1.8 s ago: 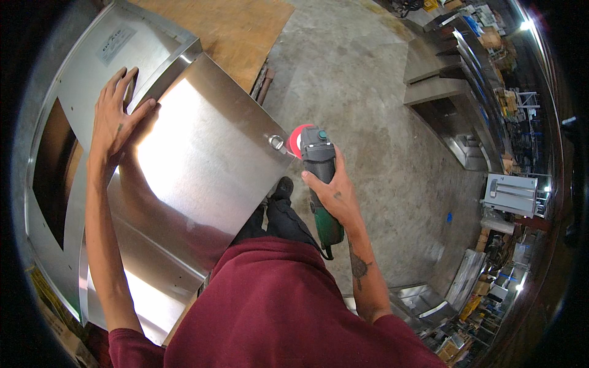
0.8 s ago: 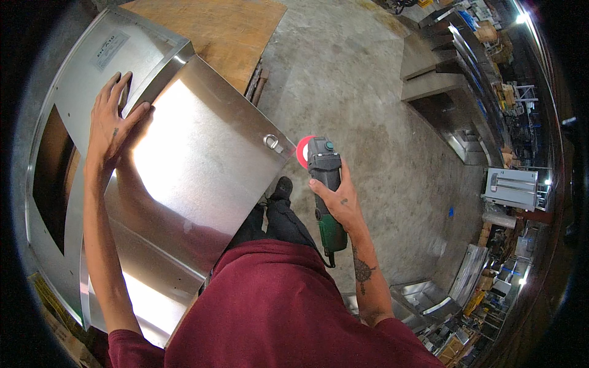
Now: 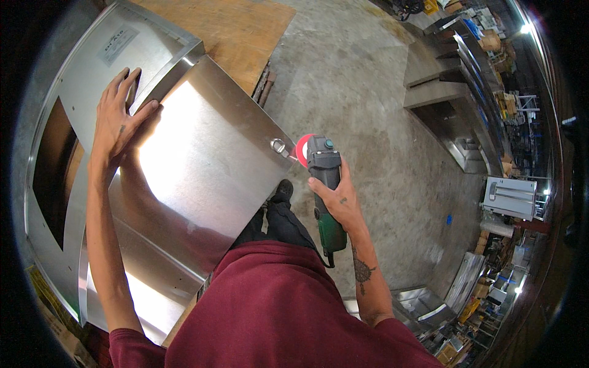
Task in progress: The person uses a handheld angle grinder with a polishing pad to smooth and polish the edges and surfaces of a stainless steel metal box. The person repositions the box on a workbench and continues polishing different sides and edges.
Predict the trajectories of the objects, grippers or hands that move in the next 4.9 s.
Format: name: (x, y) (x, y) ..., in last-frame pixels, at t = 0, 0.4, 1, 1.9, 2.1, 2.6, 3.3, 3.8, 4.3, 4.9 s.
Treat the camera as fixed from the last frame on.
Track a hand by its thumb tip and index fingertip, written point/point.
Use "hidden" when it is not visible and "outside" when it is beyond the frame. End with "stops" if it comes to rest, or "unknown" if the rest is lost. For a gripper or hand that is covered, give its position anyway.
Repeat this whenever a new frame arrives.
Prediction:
green and grey angle grinder with red pad: (326, 188) (325, 184) (324, 180) (321, 176) (322, 176) (317, 168) (306, 161) (301, 154) (291, 136) (275, 117)
right hand: (311, 180)/(337, 155) (309, 176)/(335, 149) (307, 174)/(336, 143) (301, 171)/(332, 131) (301, 169)/(332, 127) (294, 164)/(328, 118) (279, 156)/(318, 100) (266, 151)/(314, 93) (252, 135)/(304, 72) (225, 111)/(279, 44)

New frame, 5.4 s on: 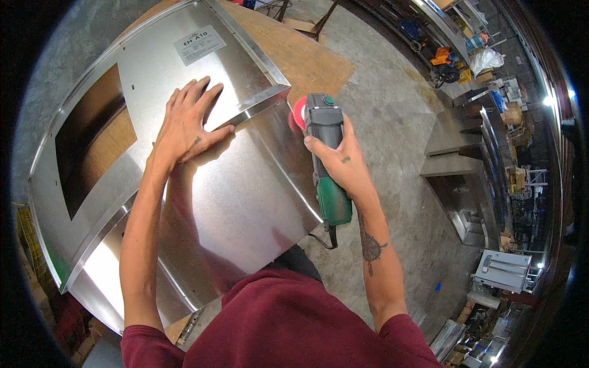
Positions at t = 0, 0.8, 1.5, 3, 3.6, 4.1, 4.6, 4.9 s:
green and grey angle grinder with red pad: (327, 152) (321, 145) (325, 153) (336, 196) (340, 212) (341, 218) (342, 229) (343, 236)
right hand: (308, 139)/(337, 114) (302, 131)/(329, 110) (306, 138)/(333, 117) (325, 182)/(352, 163) (331, 200)/(356, 180) (332, 207)/(358, 189) (336, 219)/(363, 202) (336, 227)/(361, 213)

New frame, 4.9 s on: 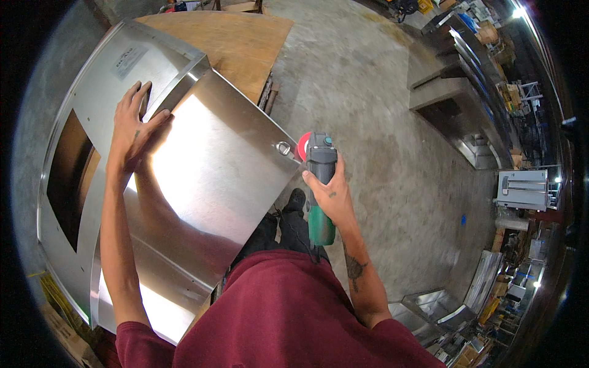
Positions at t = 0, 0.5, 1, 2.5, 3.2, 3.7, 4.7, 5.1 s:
green and grey angle grinder with red pad: (320, 182) (343, 186) (363, 107) (265, 62) (259, 59) (259, 57) (262, 49) (259, 54)
left hand: (164, 114)/(146, 84) (165, 116)/(146, 86) (167, 119)/(146, 90) (294, 50)/(275, 63) (286, 44)/(269, 60) (287, 41)/(269, 58) (293, 33)/(272, 55) (288, 38)/(270, 54)
right hand: (307, 173)/(334, 152) (337, 175)/(349, 166) (364, 90)/(359, 95) (276, 73)/(263, 58) (268, 69)/(255, 56) (267, 66)/(255, 53) (272, 59)/(257, 47) (268, 64)/(256, 52)

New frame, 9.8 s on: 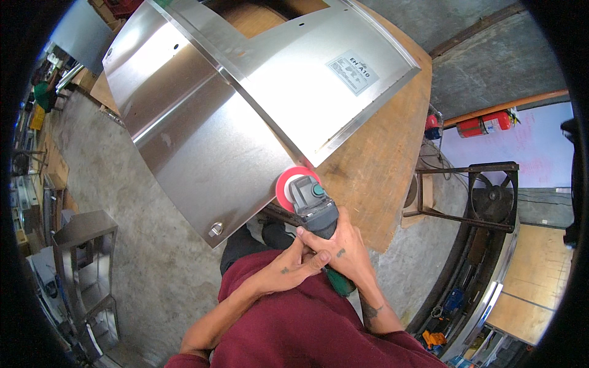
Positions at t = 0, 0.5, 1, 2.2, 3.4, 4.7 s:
green and grey angle grinder with red pad: (320, 224) (323, 226) (388, 225) (304, 216) stops
left hand: (327, 255)/(325, 231) (333, 263)/(325, 230) (370, 275)/(364, 236) (300, 67)/(278, 72) stops
right hand: (299, 232)/(329, 220) (301, 237)/(330, 221) (380, 217)/(387, 209) (298, 204)/(335, 203) (291, 204)/(333, 202) (291, 204)/(332, 202)

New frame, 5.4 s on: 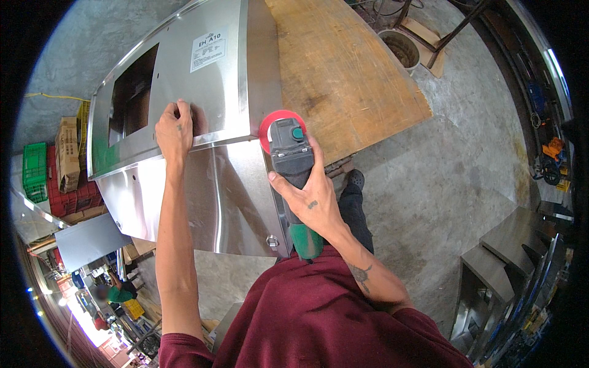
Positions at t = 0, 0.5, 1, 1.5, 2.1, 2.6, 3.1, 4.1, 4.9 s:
green and grey angle grinder with red pad: (294, 175) (291, 175) (294, 175) (293, 175) (293, 174) (290, 175) (291, 175) (350, 170) (358, 157)
left hand: (181, 100)/(181, 117) (182, 100)/(180, 118) (182, 100)/(182, 116) (182, 100)/(181, 116) (182, 100)/(181, 117) (183, 100)/(182, 117) (184, 99)/(183, 116) (247, 145)/(226, 129) (240, 141)/(228, 128)
right hand: (272, 178)/(312, 134) (268, 181)/(311, 131) (273, 177)/(312, 135) (271, 177)/(309, 135) (269, 177)/(309, 136) (267, 178)/(307, 137) (268, 178)/(312, 133) (336, 160)/(367, 135) (343, 151)/(367, 124)

